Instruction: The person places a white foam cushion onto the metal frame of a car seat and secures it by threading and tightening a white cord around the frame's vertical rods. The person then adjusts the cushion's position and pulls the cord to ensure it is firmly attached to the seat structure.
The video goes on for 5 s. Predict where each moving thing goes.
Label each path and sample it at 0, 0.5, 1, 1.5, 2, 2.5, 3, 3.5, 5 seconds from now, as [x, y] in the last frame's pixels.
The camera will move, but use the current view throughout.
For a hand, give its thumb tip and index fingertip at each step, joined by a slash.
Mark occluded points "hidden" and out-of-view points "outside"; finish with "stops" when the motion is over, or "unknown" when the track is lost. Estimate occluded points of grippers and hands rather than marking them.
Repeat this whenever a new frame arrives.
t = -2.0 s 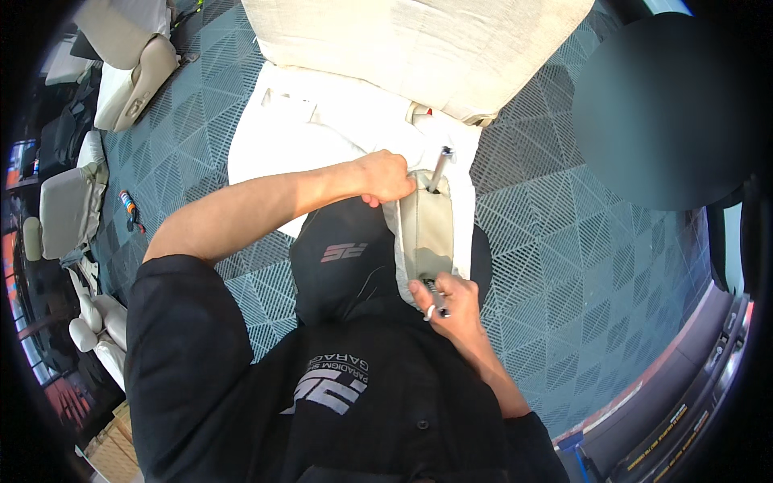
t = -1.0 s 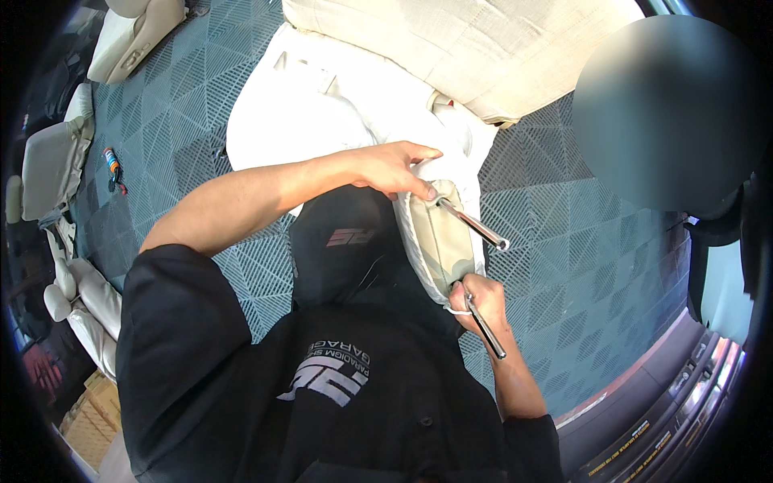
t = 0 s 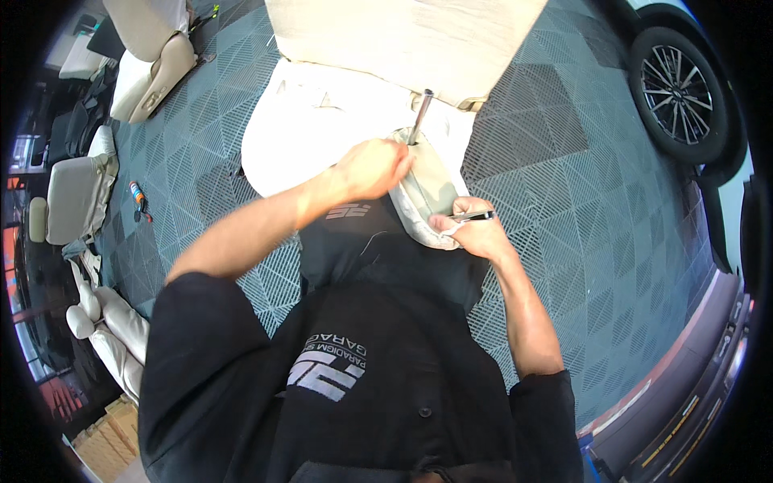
car headrest with white drawstring cover and metal rods: [428, 187] [424, 192] [411, 193] [400, 211] [399, 209] [389, 209] [385, 218] [388, 216] [409, 143]
left hand: [408, 165]/[397, 164] [430, 229]/[431, 214] [440, 233]/[441, 219] [384, 251]/[397, 258] [363, 228]/[361, 245] [359, 226]/[360, 226] [368, 231]/[374, 233] [381, 234]/[389, 234] [406, 113]/[402, 120]
right hand: [438, 217]/[461, 226] [497, 187]/[481, 225] [438, 209]/[446, 224] [493, 223]/[499, 246] [480, 174]/[490, 202] [438, 169]/[454, 198] [362, 254]/[386, 268] [282, 272]/[315, 271] [424, 110]/[423, 103]

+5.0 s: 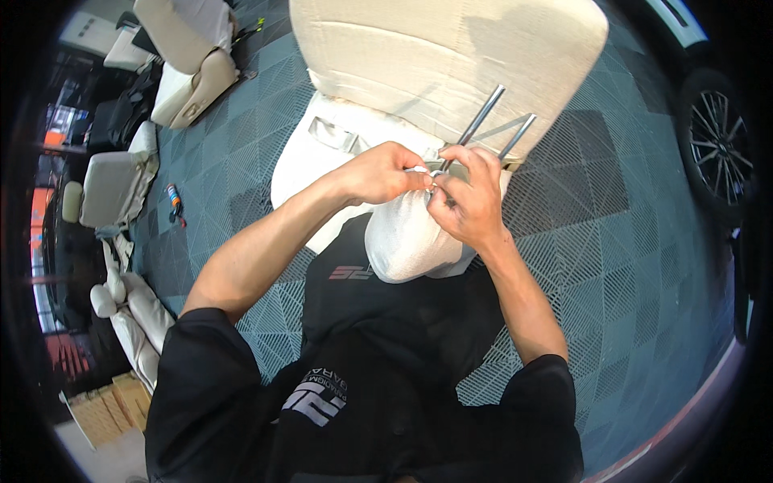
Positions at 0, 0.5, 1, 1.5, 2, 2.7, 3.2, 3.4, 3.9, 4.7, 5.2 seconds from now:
car headrest with white drawstring cover and metal rods: [425, 220] [435, 224] [430, 223] [431, 221] [431, 220] [429, 215] [430, 215] [429, 213] [420, 198] [430, 197] [446, 218]
left hand: [427, 184]/[424, 190] [428, 191]/[426, 181] [433, 180]/[437, 185] [435, 180]/[439, 187] [440, 187]/[442, 193] [433, 185]/[434, 191] [432, 188]/[429, 192] [430, 191]/[428, 190] [416, 205]/[395, 194] [330, 130]/[356, 106] [413, 176]/[430, 175]
right hand: [445, 185]/[443, 180] [440, 189]/[444, 181] [443, 194]/[445, 184] [441, 196]/[452, 185] [449, 194]/[454, 189] [456, 205]/[468, 205] [460, 209]/[462, 204] [460, 199]/[455, 199] [461, 174]/[461, 200] [461, 191]/[461, 192] [451, 193]/[457, 186]

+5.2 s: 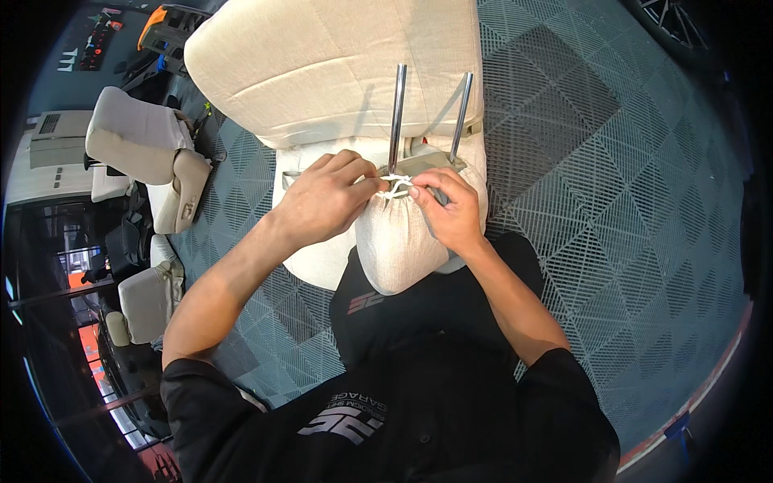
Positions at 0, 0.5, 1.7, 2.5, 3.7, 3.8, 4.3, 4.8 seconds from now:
car headrest with white drawstring cover and metal rods: [417, 220] [418, 219] [421, 230] [434, 236] [421, 246] [422, 246] [423, 251] [434, 253]
left hand: [364, 197]/[380, 187] [370, 196]/[376, 185] [401, 193]/[403, 187] [390, 254]/[417, 225] [399, 278]/[406, 255] [401, 281]/[407, 257] [424, 306]/[434, 273] [444, 321]/[458, 279]
right hand: [413, 192]/[415, 183] [401, 246]/[419, 212] [403, 235]/[418, 206] [411, 259]/[446, 220] [427, 297]/[440, 263] [429, 298]/[441, 266] [435, 299]/[451, 279] [453, 298]/[468, 280]

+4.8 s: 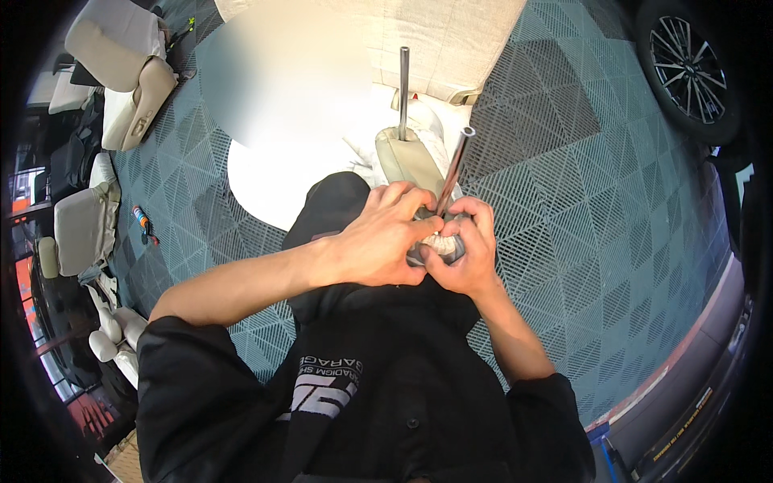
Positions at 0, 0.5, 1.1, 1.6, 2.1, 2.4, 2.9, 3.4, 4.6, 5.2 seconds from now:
car headrest with white drawstring cover and metal rods: [418, 198] [413, 193] [395, 198] [407, 193] [410, 193] [392, 190] [390, 196] [397, 188] [406, 186] [403, 184]
left hand: [415, 270]/[438, 229] [405, 235]/[417, 212] [376, 249]/[391, 224] [401, 230]/[397, 222] [416, 233]/[411, 207] [410, 246]/[389, 229] [398, 242]/[388, 220] [379, 199]/[378, 191] [383, 212]/[387, 198] [376, 210]/[379, 197]
right hand: [427, 248]/[447, 232] [436, 199]/[460, 183] [426, 189]/[431, 180] [454, 182]/[453, 177] [456, 180]/[457, 177] [445, 179]/[444, 176] [442, 178]/[444, 174] [451, 169]/[453, 169] [460, 159]/[465, 163] [450, 156]/[458, 162]

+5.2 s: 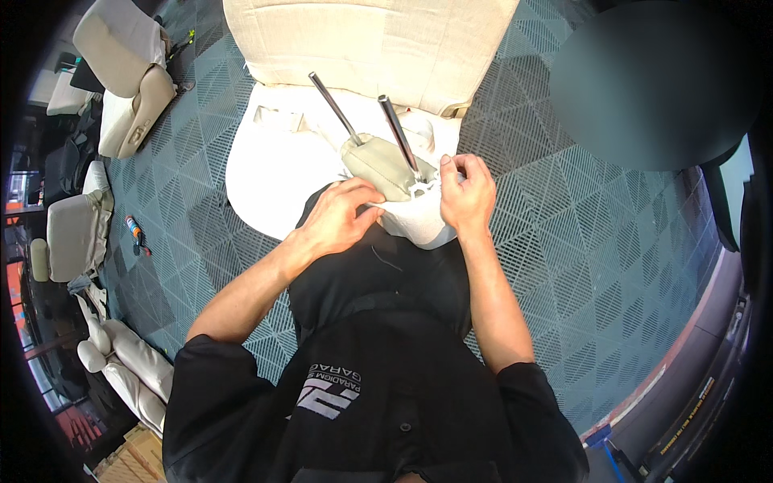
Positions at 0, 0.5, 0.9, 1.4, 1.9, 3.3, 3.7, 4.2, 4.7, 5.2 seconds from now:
car headrest with white drawstring cover and metal rods: [401, 187] [391, 187] [393, 187] [386, 197] [379, 200] [374, 190] stops
left hand: [376, 212]/[378, 200] [396, 197]/[398, 184] [407, 219]/[402, 193] [368, 246]/[353, 232] [364, 259]/[352, 240] [376, 244]/[363, 222] [378, 250]/[363, 218] [372, 228]/[368, 217] [385, 241]/[372, 216] [379, 252]/[362, 233]
right hand: [445, 161]/[452, 167] [428, 161]/[438, 166] [420, 163]/[427, 165] [378, 201]/[389, 194] [374, 206]/[382, 200] [383, 185]/[389, 181] [386, 185]/[390, 180] [389, 182]/[395, 178] [385, 188]/[393, 180] [376, 204]/[382, 194]

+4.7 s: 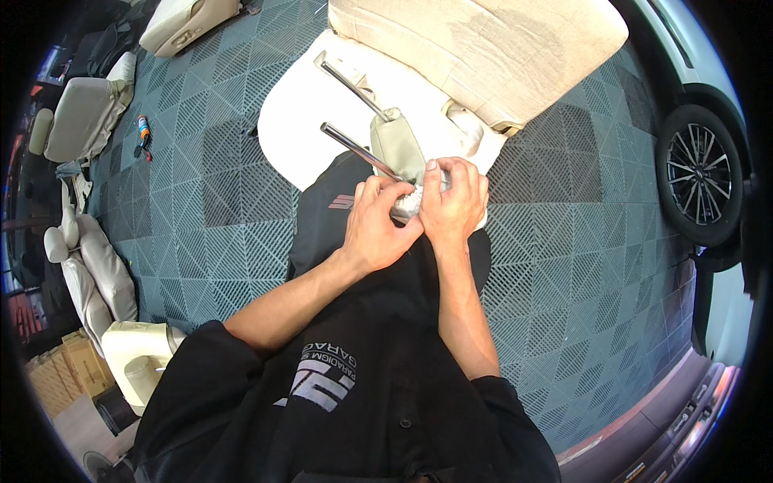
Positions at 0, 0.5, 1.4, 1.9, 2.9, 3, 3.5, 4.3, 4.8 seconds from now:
left hand: [413, 217]/[411, 189] [402, 226]/[389, 204] [415, 224]/[410, 205] [407, 221]/[396, 206] [408, 232]/[400, 202] [409, 231]/[398, 201] [406, 230]/[402, 224] [410, 194]/[401, 203] [418, 183]/[410, 148]
right hand: [433, 167]/[443, 164] [419, 179]/[427, 172] [461, 182]/[458, 176] [443, 173]/[443, 168] [441, 169]/[442, 168] [440, 171]/[440, 168] [434, 174]/[434, 169] [428, 179]/[428, 172] [470, 142]/[462, 139]

